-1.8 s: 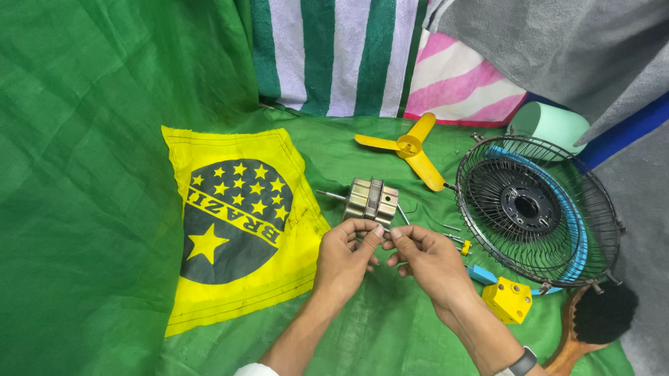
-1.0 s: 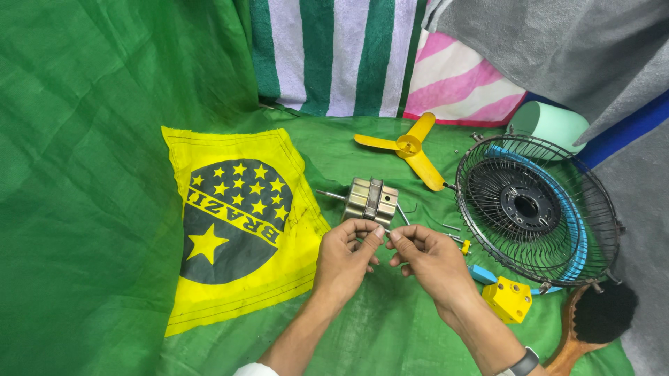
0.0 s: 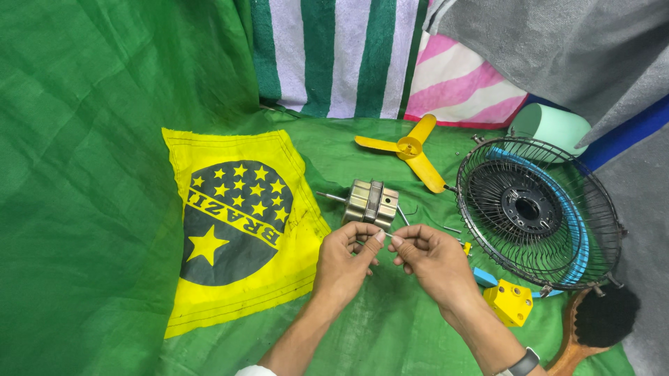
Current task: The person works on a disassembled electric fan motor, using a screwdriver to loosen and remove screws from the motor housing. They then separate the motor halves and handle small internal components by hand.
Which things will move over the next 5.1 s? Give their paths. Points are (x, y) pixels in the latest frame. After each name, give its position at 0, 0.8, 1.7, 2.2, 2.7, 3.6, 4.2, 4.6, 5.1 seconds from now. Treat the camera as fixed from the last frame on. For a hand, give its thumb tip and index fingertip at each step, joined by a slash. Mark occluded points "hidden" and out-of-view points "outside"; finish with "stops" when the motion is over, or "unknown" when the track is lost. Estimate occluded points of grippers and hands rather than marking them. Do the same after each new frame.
long silver screw: (389, 235) (376, 222) (374, 220) stops
left hand: (383, 237)/(381, 235) (358, 221)/(356, 214) (359, 222)/(355, 217) (358, 222)/(355, 216) (358, 222)/(355, 215) (348, 217)/(344, 212) (355, 218)/(351, 213) (360, 218)/(355, 214) (355, 217)/(349, 211)
right hand: (394, 242)/(390, 242) (386, 230)/(389, 224) (381, 224)/(388, 218) (382, 225)/(389, 218) (380, 225)/(387, 220) (373, 227)/(379, 219) (374, 227)/(378, 219) (380, 224)/(385, 218) (378, 221)/(385, 220)

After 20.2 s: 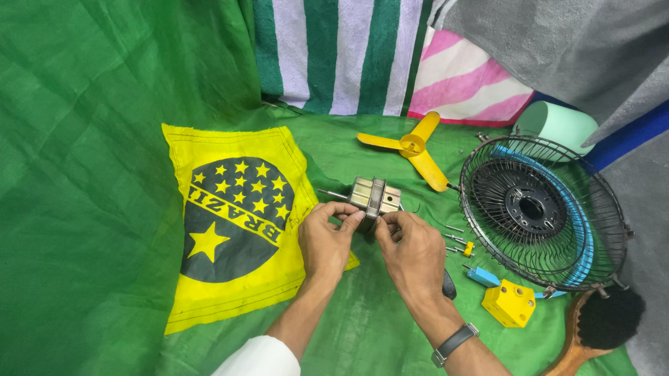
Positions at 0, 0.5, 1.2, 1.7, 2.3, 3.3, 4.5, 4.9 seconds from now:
black-handled screwdriver: (450, 285) (450, 285) (450, 285) (426, 242) (472, 215) (456, 246) stops
right hand: (378, 223)/(386, 223) (378, 223)/(386, 222) (439, 258)/(451, 239) (431, 268)/(443, 255) (506, 250)/(521, 243) (508, 260)/(515, 252) stops

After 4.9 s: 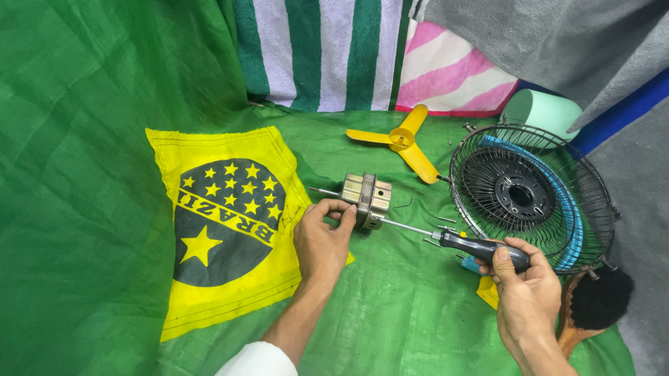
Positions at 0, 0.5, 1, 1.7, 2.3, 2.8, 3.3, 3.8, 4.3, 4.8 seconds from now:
right hand: (499, 250)/(505, 242) (499, 249)/(505, 242) (504, 240)/(508, 223) (512, 240)/(510, 219) (511, 239)/(509, 220) (517, 232)/(504, 225) (523, 235)/(498, 233) (518, 239)/(502, 234) (510, 234)/(505, 233) (512, 234)/(502, 229)

